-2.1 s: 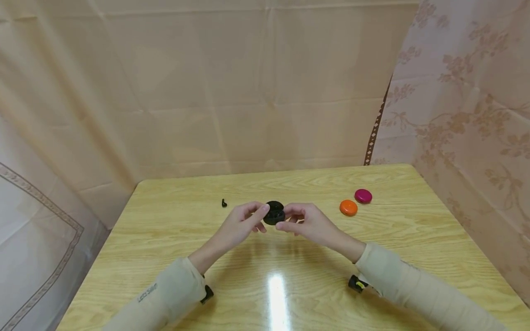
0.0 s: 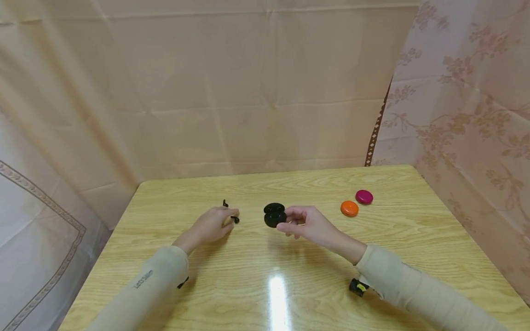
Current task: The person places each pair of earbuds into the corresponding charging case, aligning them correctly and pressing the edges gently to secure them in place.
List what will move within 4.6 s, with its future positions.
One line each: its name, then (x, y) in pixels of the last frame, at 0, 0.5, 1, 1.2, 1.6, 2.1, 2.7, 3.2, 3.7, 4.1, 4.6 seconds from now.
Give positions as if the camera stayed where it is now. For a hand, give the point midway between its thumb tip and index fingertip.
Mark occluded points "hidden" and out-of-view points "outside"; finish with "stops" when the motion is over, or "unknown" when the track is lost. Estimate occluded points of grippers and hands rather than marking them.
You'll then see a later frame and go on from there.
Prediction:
black earbud: (235, 219) (235, 220) (236, 222) (237, 222) (236, 221) (235, 221) (236, 220) (242, 215) (241, 216) (239, 214) (242, 210)
left hand: (238, 218) (238, 223) (239, 223) (239, 223) (239, 223) (238, 223) (239, 223) (245, 218) (245, 220) (244, 217) (247, 213)

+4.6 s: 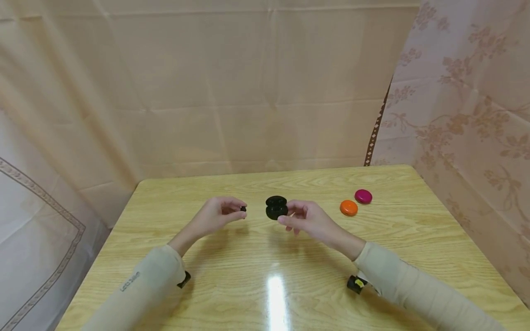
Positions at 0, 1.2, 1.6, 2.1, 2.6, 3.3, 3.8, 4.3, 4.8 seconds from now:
black earbud: (243, 209) (257, 209) (266, 207) hidden hidden hidden hidden hidden hidden
left hand: (247, 211) (260, 212) (268, 211) (273, 211) (273, 209) unknown

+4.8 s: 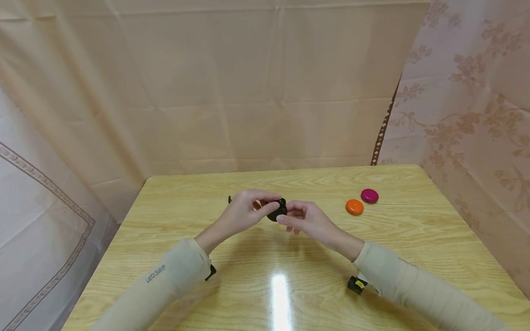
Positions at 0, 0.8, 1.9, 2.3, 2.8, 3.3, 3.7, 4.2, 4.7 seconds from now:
left hand: (281, 203) (281, 206) (273, 204) (260, 199) (235, 196) (233, 203) (229, 205) stops

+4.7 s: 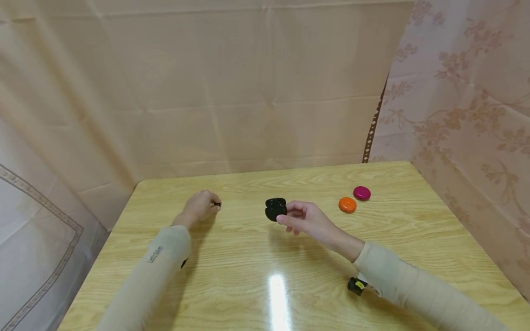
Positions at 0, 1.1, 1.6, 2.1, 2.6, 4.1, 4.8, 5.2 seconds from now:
black earbud: (217, 204) (217, 203) (217, 203) (224, 196) (238, 198) (246, 211) stops
left hand: (221, 207) (221, 206) (222, 206) (229, 199) (243, 201) (253, 213) stops

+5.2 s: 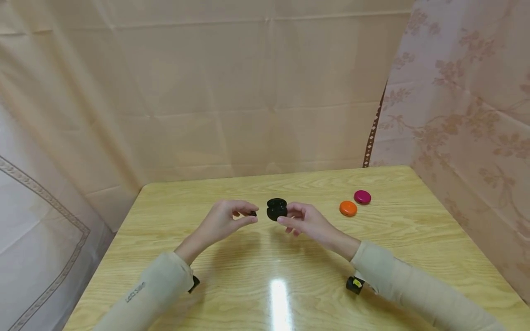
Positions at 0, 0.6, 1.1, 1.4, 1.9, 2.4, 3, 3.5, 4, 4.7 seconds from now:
black earbud: (253, 213) (256, 212) (259, 212) (262, 211) (263, 205) (265, 204) hidden hidden hidden hidden
left hand: (259, 216) (263, 215) (265, 216) (268, 214) (268, 210) stops

